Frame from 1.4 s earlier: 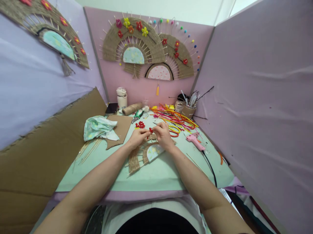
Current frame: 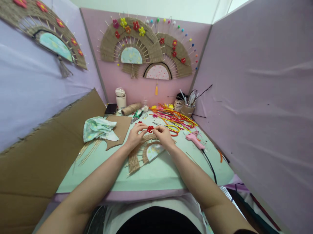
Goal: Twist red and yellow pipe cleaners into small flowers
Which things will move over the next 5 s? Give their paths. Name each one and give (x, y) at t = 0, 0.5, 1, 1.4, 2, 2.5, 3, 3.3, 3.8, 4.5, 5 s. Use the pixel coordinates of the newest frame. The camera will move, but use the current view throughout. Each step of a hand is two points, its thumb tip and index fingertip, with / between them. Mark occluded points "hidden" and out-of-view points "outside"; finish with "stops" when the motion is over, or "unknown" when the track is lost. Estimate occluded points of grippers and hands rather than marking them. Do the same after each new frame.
right hand: (153, 130)/(153, 132) (152, 131)/(152, 134) (152, 130)/(153, 134) (156, 126)/(154, 130) (152, 131)/(152, 133) (151, 132)/(150, 131) (152, 131)/(151, 131) (152, 131)/(152, 130) (153, 130)/(151, 127) (152, 131)/(150, 130) (154, 128)/(153, 125)

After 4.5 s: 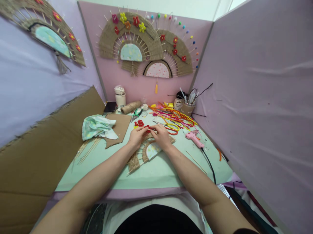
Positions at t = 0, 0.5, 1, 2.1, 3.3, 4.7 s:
left hand: (149, 127)/(148, 128) (150, 128)/(149, 127) (151, 130)/(150, 130) (150, 131)/(152, 128) (146, 129)/(149, 128) (150, 132)/(150, 135)
right hand: (151, 130)/(149, 129) (154, 126)/(153, 123) (152, 130)/(150, 129) (152, 128)/(152, 129) (151, 130)/(150, 131) (153, 129)/(150, 127)

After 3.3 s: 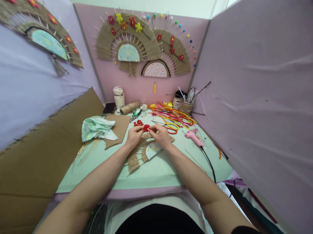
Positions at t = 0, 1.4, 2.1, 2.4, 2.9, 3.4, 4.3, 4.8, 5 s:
left hand: (145, 129)/(148, 128) (149, 131)/(149, 135) (150, 132)/(149, 135) (150, 132)/(149, 136) (149, 133)/(151, 135) (150, 133)/(152, 134) (146, 128)/(147, 127) (147, 128)/(148, 129) (147, 129)/(149, 129)

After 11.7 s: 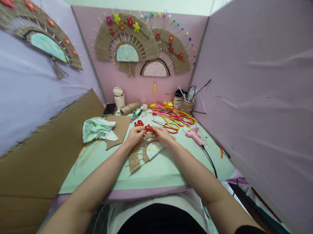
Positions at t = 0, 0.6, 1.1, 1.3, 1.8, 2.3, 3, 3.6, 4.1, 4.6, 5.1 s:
red pipe cleaner flower: (149, 129) (147, 128) (148, 128) (148, 128) (150, 134) (151, 138) (143, 126) (142, 126) (140, 124) (140, 123) (141, 126)
left hand: (147, 131)/(149, 132) (147, 129)/(148, 130) (147, 130)/(149, 131) (147, 129)/(148, 131) (149, 134)/(150, 136) (150, 137)/(150, 139) (144, 128)/(144, 127) (144, 128)/(144, 126) stops
right hand: (151, 126)/(152, 132) (149, 129)/(149, 131) (149, 131)/(150, 132) (149, 131)/(149, 133) (151, 130)/(151, 131) (149, 133)/(151, 136) (149, 129)/(148, 131) (146, 132)/(146, 130) (143, 127)/(145, 128) stops

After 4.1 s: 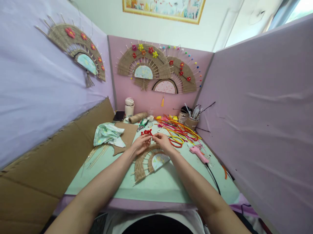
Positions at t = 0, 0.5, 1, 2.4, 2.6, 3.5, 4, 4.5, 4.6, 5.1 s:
red pipe cleaner flower: (149, 134) (149, 133) (150, 136) (153, 136) (154, 138) (154, 136) (148, 134) stops
scissors with red and yellow handles: (171, 140) (171, 140) (171, 140) (171, 140) (171, 140) (171, 140) (171, 140) (170, 139) (168, 138) (164, 133)
left hand: (151, 136)/(150, 135) (150, 136)/(149, 135) (151, 136)/(151, 136) (153, 138)/(152, 140) (153, 139)/(153, 141) (152, 138)/(153, 137) (149, 134)/(148, 135) (150, 134)/(148, 135) (150, 134)/(148, 135) (147, 133)/(146, 133)
right hand: (152, 137)/(153, 138) (152, 138)/(152, 139) (152, 139)/(152, 140) (156, 138)/(157, 139) (158, 138)/(159, 139) (164, 131)/(162, 134) (176, 141)/(175, 141) (171, 138)/(170, 137) (167, 139)/(165, 138) (164, 138)/(162, 137)

